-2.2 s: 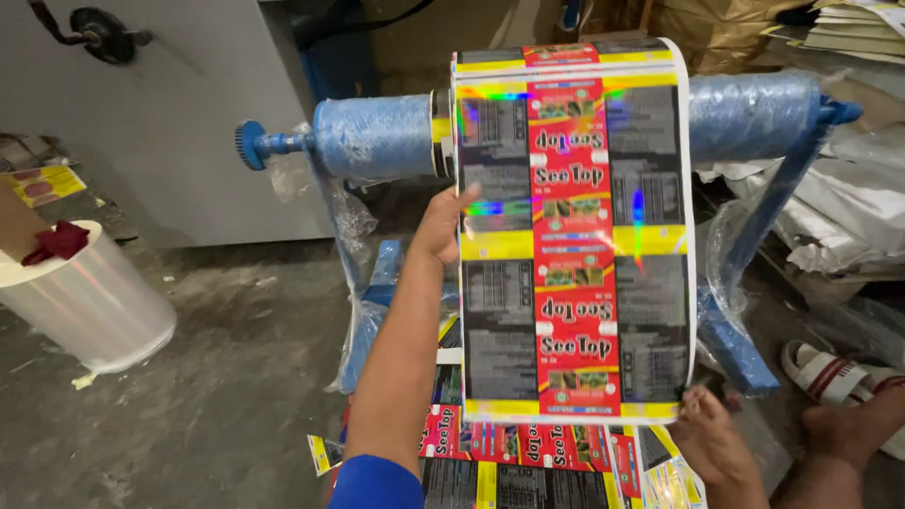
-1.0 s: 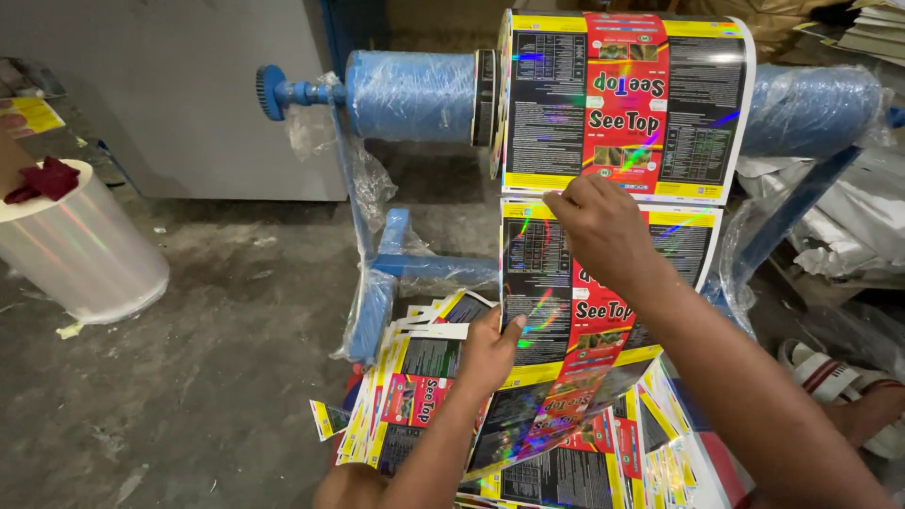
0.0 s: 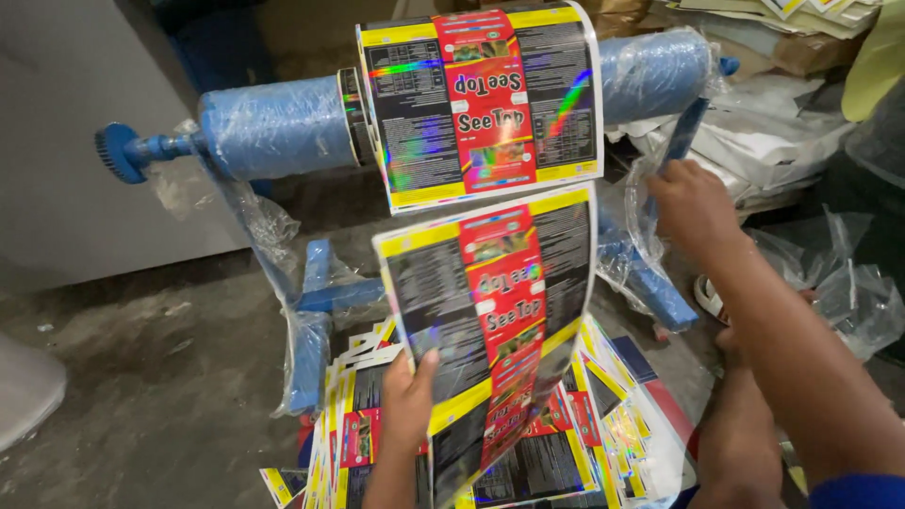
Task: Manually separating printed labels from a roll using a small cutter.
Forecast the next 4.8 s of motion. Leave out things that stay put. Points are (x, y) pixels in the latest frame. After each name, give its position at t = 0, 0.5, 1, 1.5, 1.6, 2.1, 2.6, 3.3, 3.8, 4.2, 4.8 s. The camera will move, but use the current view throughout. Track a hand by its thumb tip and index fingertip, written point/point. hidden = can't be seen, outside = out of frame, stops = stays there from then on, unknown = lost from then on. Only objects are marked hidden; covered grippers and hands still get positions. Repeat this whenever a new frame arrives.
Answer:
roll of printed SeeTop labels: (484, 106) (485, 110) (491, 111) (480, 94) (484, 93) (481, 91) (506, 109) (489, 122) (490, 129) stops
small metal cutter blade: (653, 175) (588, 148) (624, 150) (630, 266) (628, 290) (643, 308) (485, 216) (668, 245) (578, 292) (643, 313) (607, 203)
printed SeeTop label sheet: (512, 361) (485, 402) (464, 434) (464, 434) (464, 434) (464, 434) (464, 434) (464, 434) (464, 434) (464, 434) hidden
printed SeeTop label sheet: hidden hidden hidden (489, 143) (493, 171) (499, 273) (515, 342) (533, 393) (499, 414) (504, 414) (468, 438)
right hand: (660, 200)/(649, 189) (598, 169)/(595, 164) (620, 175)/(616, 175) (623, 285)/(620, 284) (624, 314)/(623, 311) (658, 331)/(655, 323) (496, 225)/(491, 222) (667, 270)/(666, 267) (594, 305)/(593, 309) (649, 335)/(649, 341) (612, 212)/(611, 212)

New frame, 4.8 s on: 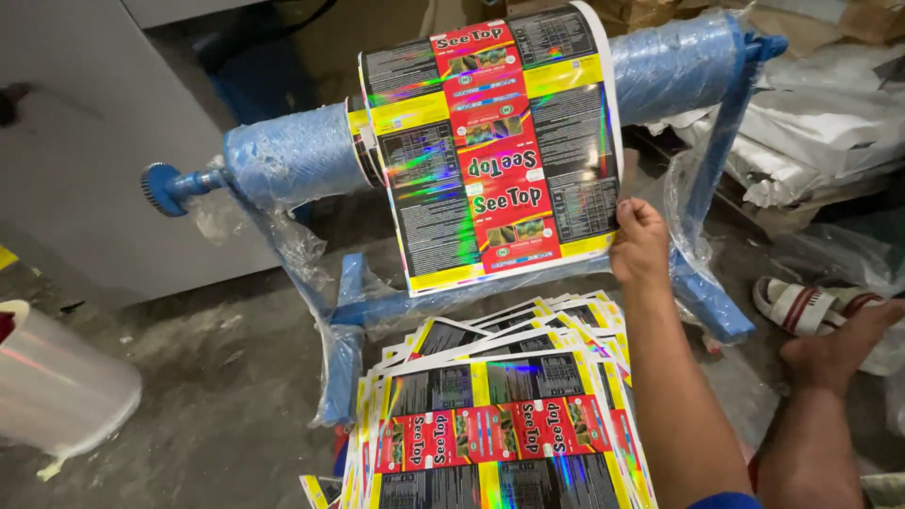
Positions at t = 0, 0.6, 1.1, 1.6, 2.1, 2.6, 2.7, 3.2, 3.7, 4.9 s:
roll of printed SeeTop labels: (489, 127) (493, 99) (493, 82) (497, 95) (490, 108) (492, 114) (491, 116) (485, 121) (494, 112) hidden
small metal cutter blade: (619, 195) (653, 272) (692, 314) (466, 225) (417, 239) (476, 233) (515, 225) (618, 195) (652, 137) hidden
printed SeeTop label sheet: hidden (513, 192) (521, 272) (514, 315) (526, 360) (531, 362) (530, 366) (527, 357) (464, 364) (505, 453)
left hand: (436, 443)/(451, 441) (379, 170)/(413, 167) (429, 225)/(433, 222) (439, 297)/(444, 297) (438, 334)/(446, 329) (442, 341)/(447, 338) (439, 344)/(446, 337) (443, 347)/(450, 342) (404, 414)/(403, 395) (417, 320)/(425, 314)
right hand: (625, 204)/(624, 204) (650, 295)/(646, 297) (693, 337)/(694, 332) (473, 240)/(466, 239) (431, 244)/(418, 245) (494, 252)/(486, 245) (536, 238)/(524, 235) (639, 207)/(624, 206) (668, 164)/(671, 167) unknown

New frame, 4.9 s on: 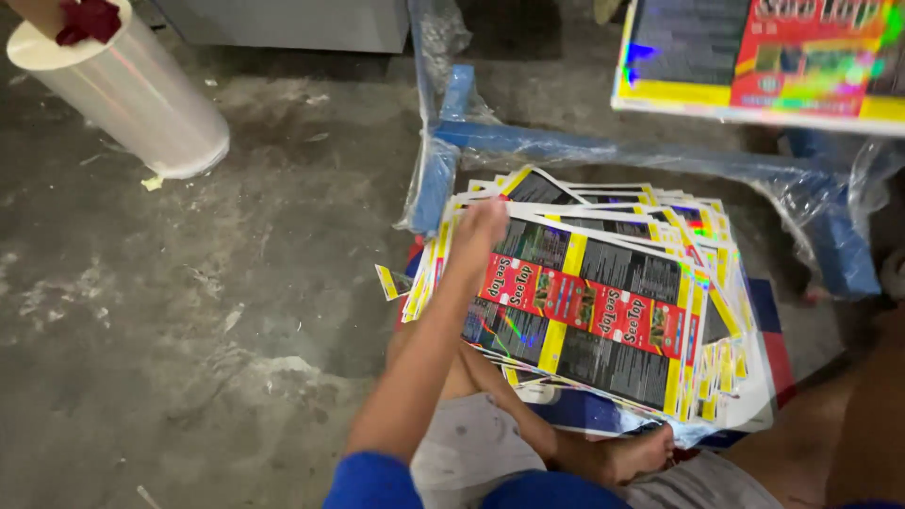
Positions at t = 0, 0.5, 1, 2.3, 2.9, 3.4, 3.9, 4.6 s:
small metal cutter blade: hidden (828, 200) (751, 290) (550, 108) (690, 91) (834, 75) (722, 59) (719, 200)
printed SeeTop label sheet: hidden (711, 34) (615, 131) (621, 266) (636, 254) (586, 252) (475, 331) (475, 331)
left hand: (501, 209)/(505, 205) (593, 41)/(586, 59) (526, 86)/(526, 83) (536, 239)/(538, 231) (532, 243)/(532, 233) (484, 290)/(480, 277) (476, 346)/(478, 344) (503, 74)/(505, 91)

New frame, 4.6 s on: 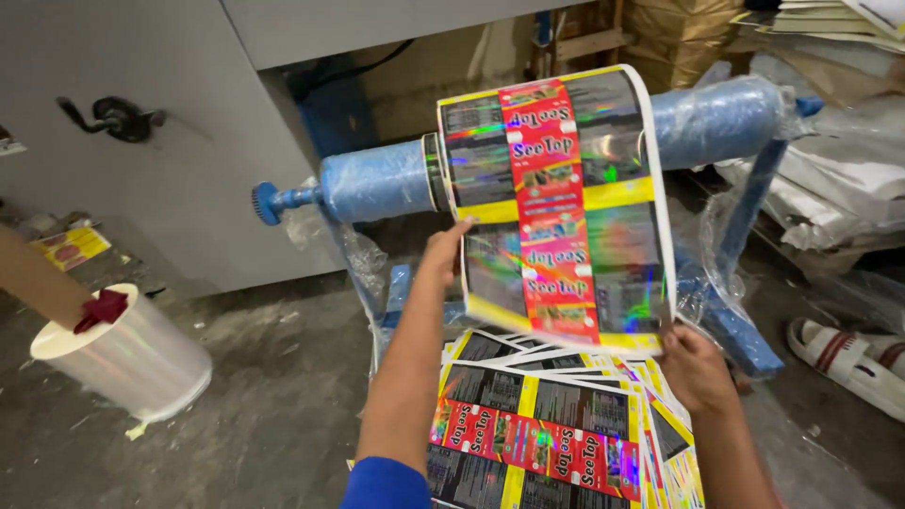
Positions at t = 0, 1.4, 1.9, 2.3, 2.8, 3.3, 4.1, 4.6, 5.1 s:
roll of printed SeeTop labels: (543, 148) (538, 152) (544, 163) (547, 166) (537, 170) (538, 159) (542, 167) (547, 154) (541, 153)
small metal cutter blade: (666, 314) (497, 247) (486, 264) (501, 273) (610, 259) (732, 223) (656, 223) (683, 356) (719, 394)
printed SeeTop label sheet: (552, 209) (432, 403) (381, 436) (390, 439) (413, 394) (528, 392) (449, 477) stops
printed SeeTop label sheet: hidden hidden hidden hidden hidden hidden hidden (560, 245) (558, 322)
left hand: (467, 218)/(471, 229) (493, 346)/(494, 345) (497, 373)/(498, 367) (499, 382)/(503, 374) (498, 388)/(502, 384) (471, 433)/(473, 436) (454, 354)/(466, 359) (464, 213)/(474, 219) (479, 267)/(480, 266)
right hand: (669, 334)/(660, 331) (506, 254)/(499, 253) (501, 271)/(487, 271) (518, 284)/(504, 279) (627, 274)/(618, 266) (735, 238)/(735, 235) (662, 244)/(655, 245) (690, 377)/(690, 378) (732, 421)/(732, 415)

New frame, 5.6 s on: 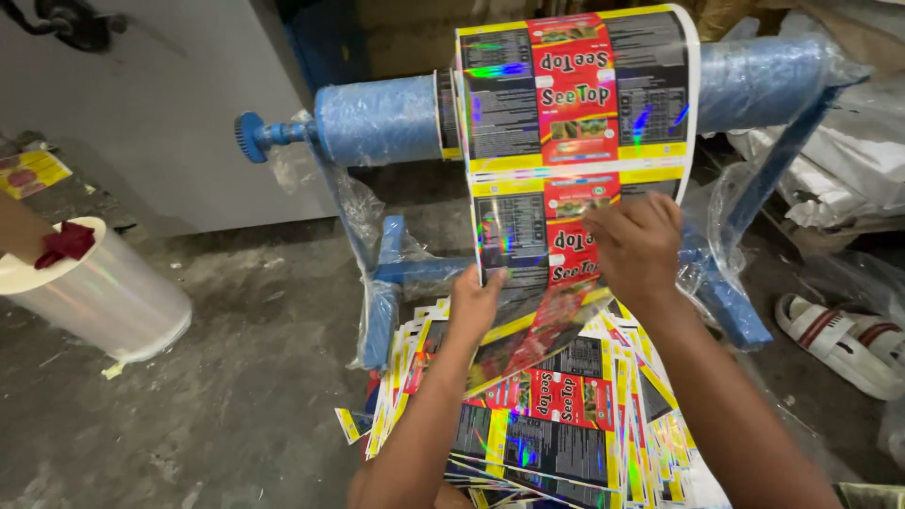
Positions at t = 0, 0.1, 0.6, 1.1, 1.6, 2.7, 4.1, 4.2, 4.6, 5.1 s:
roll of printed SeeTop labels: (575, 92) (575, 93) (570, 97) (578, 108) (575, 127) (582, 88) (563, 87) (563, 87) (579, 110) (573, 101)
small metal cutter blade: (588, 212) (553, 201) (711, 189) (680, 293) (716, 355) (715, 315) (697, 213) (689, 221) (644, 302) (642, 248)
printed SeeTop label sheet: (566, 297) (566, 305) (570, 332) (565, 362) (585, 392) (626, 461) stops
printed SeeTop label sheet: hidden hidden hidden hidden hidden (607, 107) (634, 306) (632, 307) (580, 361) (639, 352)
left hand: (504, 270)/(503, 267) (506, 278)/(505, 275) (507, 299)/(507, 292) (508, 306)/(505, 301) (519, 383)/(514, 389) (503, 250)/(504, 252) (503, 260)/(504, 252) (504, 268)/(506, 262) (502, 317)/(497, 318) (463, 266)/(456, 260)
right hand: (593, 223)/(589, 218) (561, 208)/(556, 207) (697, 218)/(702, 211) (679, 310)/(675, 315) (715, 372)/(715, 376) (700, 327)/(698, 328) (700, 232)/(697, 237) (692, 238)/(692, 243) (646, 318)/(650, 319) (647, 258)/(649, 254)

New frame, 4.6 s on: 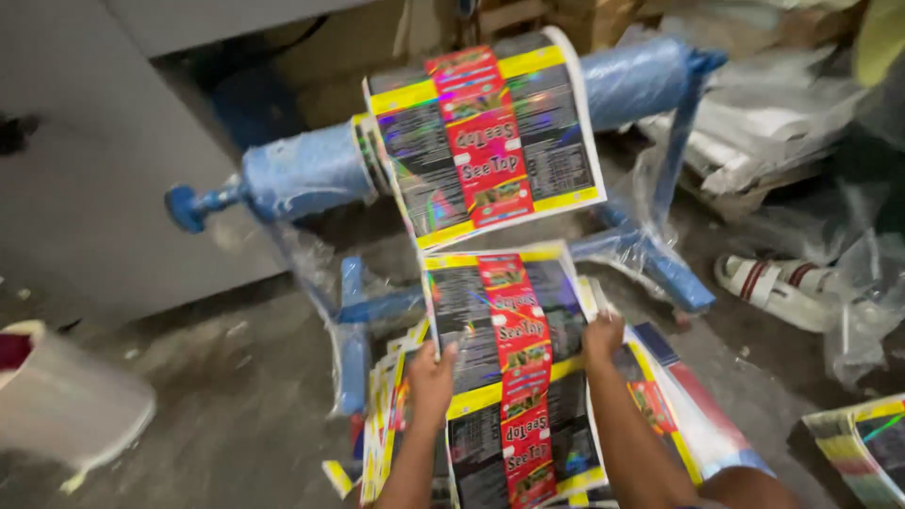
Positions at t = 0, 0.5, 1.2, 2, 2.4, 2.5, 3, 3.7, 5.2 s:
roll of printed SeeTop labels: (481, 139) (478, 130) (463, 112) (465, 100) (463, 107) (467, 108) (468, 121) (458, 131) (473, 130)
small metal cutter blade: (595, 300) (574, 252) (639, 253) (617, 235) (654, 249) (627, 233) (448, 214) (432, 219) (571, 160)
printed SeeTop label sheet: (520, 379) (557, 362) (497, 433) (497, 433) (497, 433) (497, 433) (497, 433) (497, 433) hidden
printed SeeTop label sheet: hidden hidden (478, 163) (505, 259) (512, 288) (516, 298) (512, 318) (507, 343) (525, 399)
left hand: (454, 349)/(450, 350) (409, 306)/(401, 301) (422, 296)/(416, 305) (429, 279)/(428, 263) (439, 280)/(442, 274) (442, 286)/(446, 279) (452, 329)/(453, 329) (449, 341)/(451, 334) (465, 463)/(470, 467)
right hand: (601, 315)/(605, 315) (579, 260)/(581, 256) (632, 272)/(626, 274) (623, 255)/(623, 257) (658, 269)/(658, 270) (641, 254)/(643, 251) (451, 220)/(443, 218) (442, 226)/(432, 225) (582, 176)/(578, 178)

